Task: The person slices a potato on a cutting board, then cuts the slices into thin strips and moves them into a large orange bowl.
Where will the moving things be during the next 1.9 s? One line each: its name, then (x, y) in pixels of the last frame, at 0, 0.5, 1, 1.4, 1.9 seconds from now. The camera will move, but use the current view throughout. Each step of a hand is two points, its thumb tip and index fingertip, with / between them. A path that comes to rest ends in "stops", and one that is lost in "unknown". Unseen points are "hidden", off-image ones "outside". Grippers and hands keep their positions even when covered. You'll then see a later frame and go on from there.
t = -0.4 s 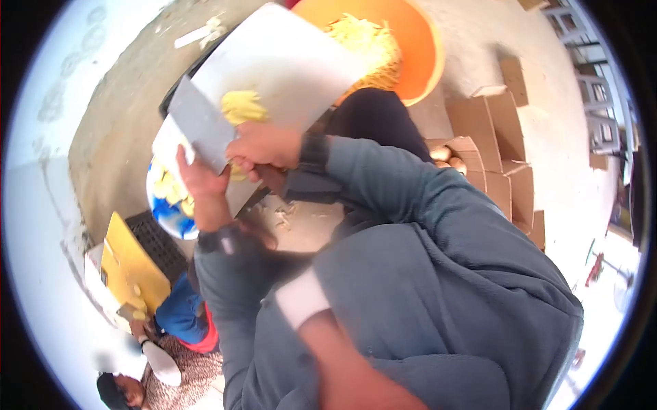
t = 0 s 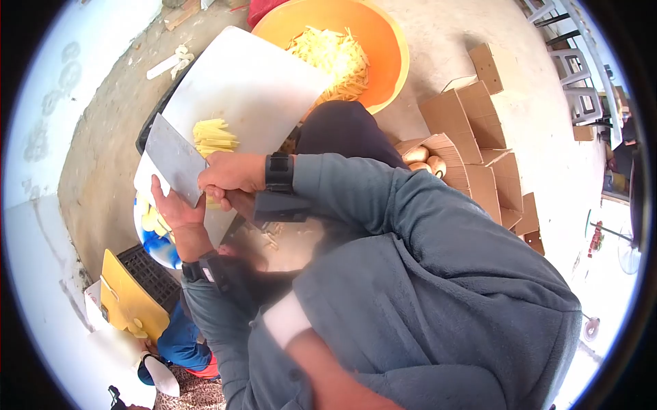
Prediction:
steel cleaver: (179, 161) (173, 159) (182, 136) (183, 172) (170, 189)
bunch of thin potato strips: (212, 201) (212, 201) (203, 187) (198, 201) (199, 174)
left hand: (155, 177)/(175, 159) (164, 169)/(178, 157) (170, 170)/(175, 162) (149, 198)/(153, 189) (143, 223)/(144, 210)
right hand: (201, 188)/(213, 188) (203, 183)/(217, 187) (209, 161)/(211, 161) (221, 192)/(223, 181) (196, 206)/(198, 202)

